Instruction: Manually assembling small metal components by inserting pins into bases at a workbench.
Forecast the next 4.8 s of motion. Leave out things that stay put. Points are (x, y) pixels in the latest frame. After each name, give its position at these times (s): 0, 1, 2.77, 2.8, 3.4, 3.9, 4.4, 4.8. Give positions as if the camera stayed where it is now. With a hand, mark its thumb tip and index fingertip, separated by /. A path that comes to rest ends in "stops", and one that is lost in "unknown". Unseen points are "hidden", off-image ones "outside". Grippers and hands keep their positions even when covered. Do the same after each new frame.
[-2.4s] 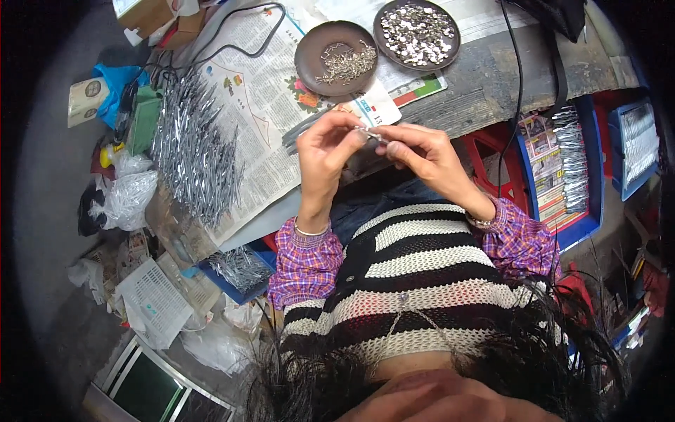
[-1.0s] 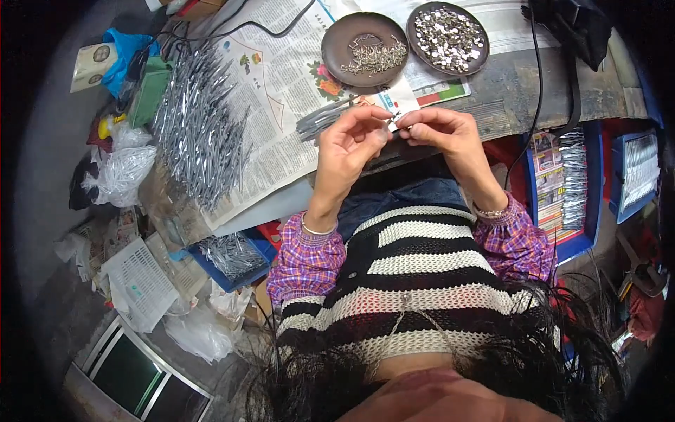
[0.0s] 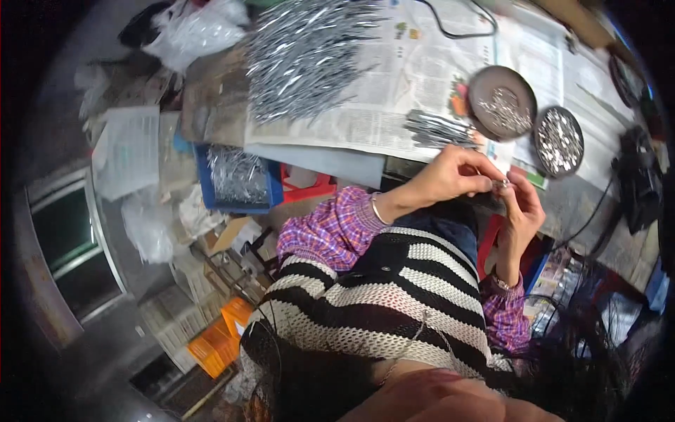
slim metal hair clip: (502, 185) (495, 173) (478, 172) (480, 170) (486, 177) (454, 162) (378, 161) (344, 154)
left hand: (489, 187)/(499, 180) (482, 177)/(493, 170) (470, 175)/(482, 168) (471, 176)/(482, 168) (479, 180)/(488, 173) (447, 167)/(453, 162) (368, 160)/(363, 164) (342, 156)/(340, 155)
right hand: (504, 185)/(510, 173) (502, 178)/(497, 172) (490, 174)/(494, 163) (491, 173)/(494, 163) (495, 180)/(495, 179) (494, 182)/(487, 185) stops

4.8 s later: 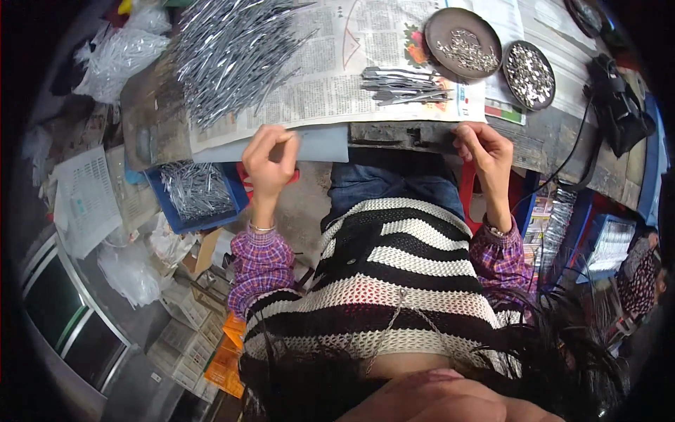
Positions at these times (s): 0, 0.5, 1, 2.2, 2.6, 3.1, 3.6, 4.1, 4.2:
slim metal hair clip: (296, 135) (426, 130) (430, 136) (431, 109) hidden hidden hidden hidden hidden
small bundle of metal hair clips: (404, 85) (404, 85) (404, 85) (418, 97) (428, 98) (426, 82) (410, 75) (414, 69) (409, 57)
left hand: (294, 137)/(292, 137) (417, 138)/(424, 121) (420, 136)/(429, 124) (400, 96)/(412, 85) (413, 96)/(417, 88) (409, 90)/(424, 67) (438, 91)/(418, 52) (438, 81)/(414, 31) (429, 67)/(409, 22)
right hand: (462, 129)/(456, 128) (439, 137)/(442, 130) (436, 141)/(431, 144) (456, 117)/(460, 106) (447, 117)/(447, 101) (466, 117)/(470, 89) (408, 107)/(425, 43) (407, 96)/(412, 53) (412, 91)/(414, 48)

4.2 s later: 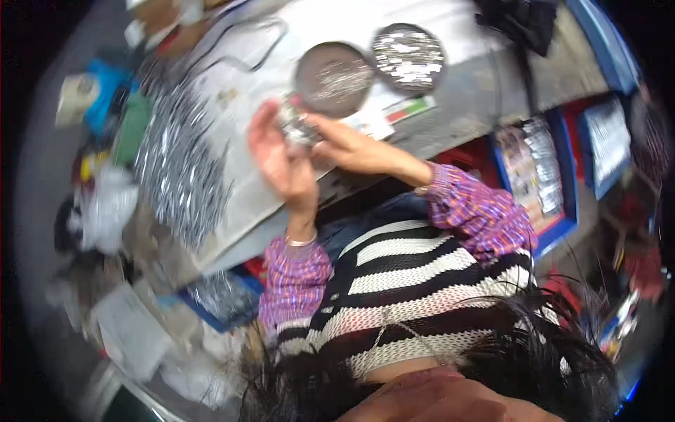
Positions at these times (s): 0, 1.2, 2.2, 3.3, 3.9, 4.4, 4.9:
small bundle of metal hair clips: (297, 123) (546, 213) (551, 212) (549, 209) (550, 214) (548, 213) (552, 209)
left hand: (291, 143)/(268, 108) (278, 155)/(267, 134) (278, 158)/(270, 135) (275, 154)/(272, 138) (282, 153)/(280, 138) (279, 154)/(281, 140) (285, 158)/(284, 152)
right hand: (316, 150)/(296, 114) (545, 210)/(543, 212) (544, 213)/(550, 216) (551, 206)/(554, 206) (533, 227)/(546, 220) (542, 224)/(552, 216) (548, 215)/(550, 211)

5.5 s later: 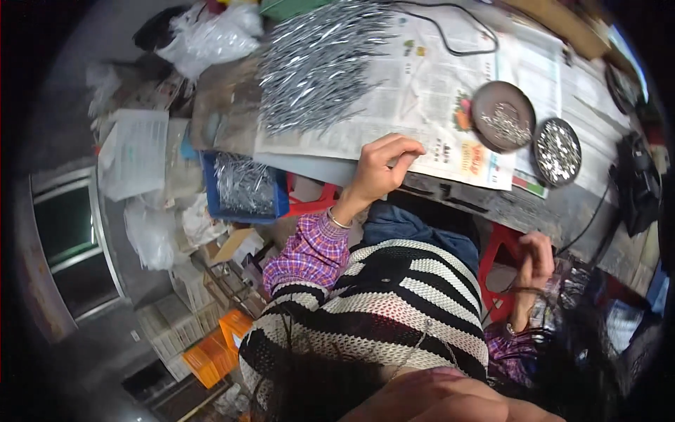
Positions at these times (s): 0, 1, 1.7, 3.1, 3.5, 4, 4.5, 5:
slim metal hair clip: hidden hidden (405, 151) (495, 207) (496, 199) (489, 186) (483, 175) (469, 188)
left hand: (410, 155)/(418, 151) (331, 129)/(330, 128) (381, 161)/(385, 157) (520, 138)/(529, 137) (503, 129)/(512, 121) (516, 135)/(515, 126) (499, 111)/(500, 110) (484, 114)/(488, 115)
right hand: (529, 249)/(525, 245) (470, 224)/(458, 210) (458, 210)/(452, 194) (500, 207)/(486, 195) (497, 212)/(485, 196) (504, 208)/(499, 194) (489, 180)/(481, 165) (472, 189)/(464, 171)

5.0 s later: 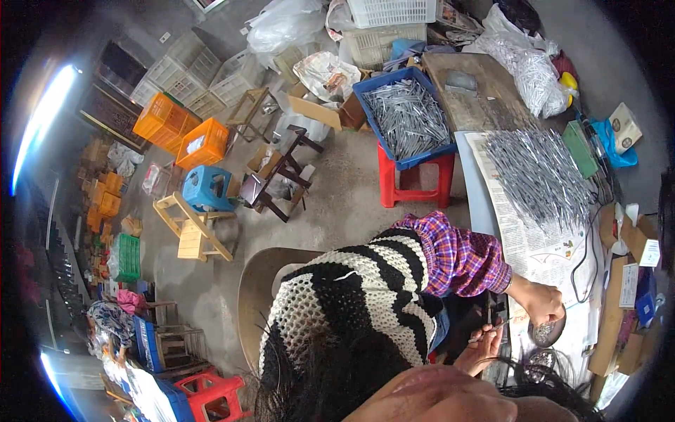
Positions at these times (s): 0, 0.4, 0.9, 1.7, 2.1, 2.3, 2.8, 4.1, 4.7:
slim metal hair clip: (489, 330) (491, 332) (491, 334) hidden hidden hidden hidden (508, 329) (507, 332)
left hand: (546, 319)/(546, 321) (545, 319)/(549, 324) (554, 306)/(554, 309) (545, 297)/(547, 298) (531, 292)/(535, 296) (523, 290)/(527, 294) (511, 284)/(518, 289) (513, 313)/(520, 311) (515, 325)/(520, 321)
right hand: (492, 334)/(498, 321) (493, 335)/(499, 324) (496, 336)/(502, 326) (514, 354)/(518, 344) (507, 364)/(511, 354) (509, 364)/(512, 354) (502, 351)/(508, 339) (497, 338)/(504, 327) (500, 337)/(505, 329)

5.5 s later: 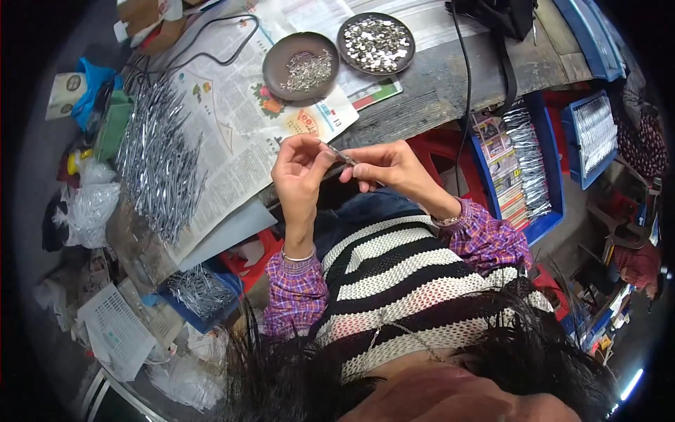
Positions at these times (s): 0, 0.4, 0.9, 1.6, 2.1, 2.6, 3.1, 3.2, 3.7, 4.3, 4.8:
slim metal hair clip: (344, 158) (339, 160) (312, 170) (320, 165) (328, 155) (323, 147) (324, 145) (324, 146) (320, 142) (326, 151) (340, 145)
tiny shiny metal base piece: hidden hidden hidden hidden hidden hidden hidden (389, 68) (364, 112) (332, 140) (344, 137)
left hand: (329, 152)/(316, 141) (328, 150)/(329, 146) (293, 160)/(301, 155) (313, 157)/(314, 152) (326, 157)/(328, 152) (325, 160)/(322, 143) (321, 160)/(318, 144) (322, 159)/(318, 144) (318, 154)/(317, 137) (323, 160)/(322, 145) (333, 158)/(335, 145)
right hand: (355, 168)/(341, 156) (355, 167)/(341, 159) (365, 150)/(348, 138) unknown

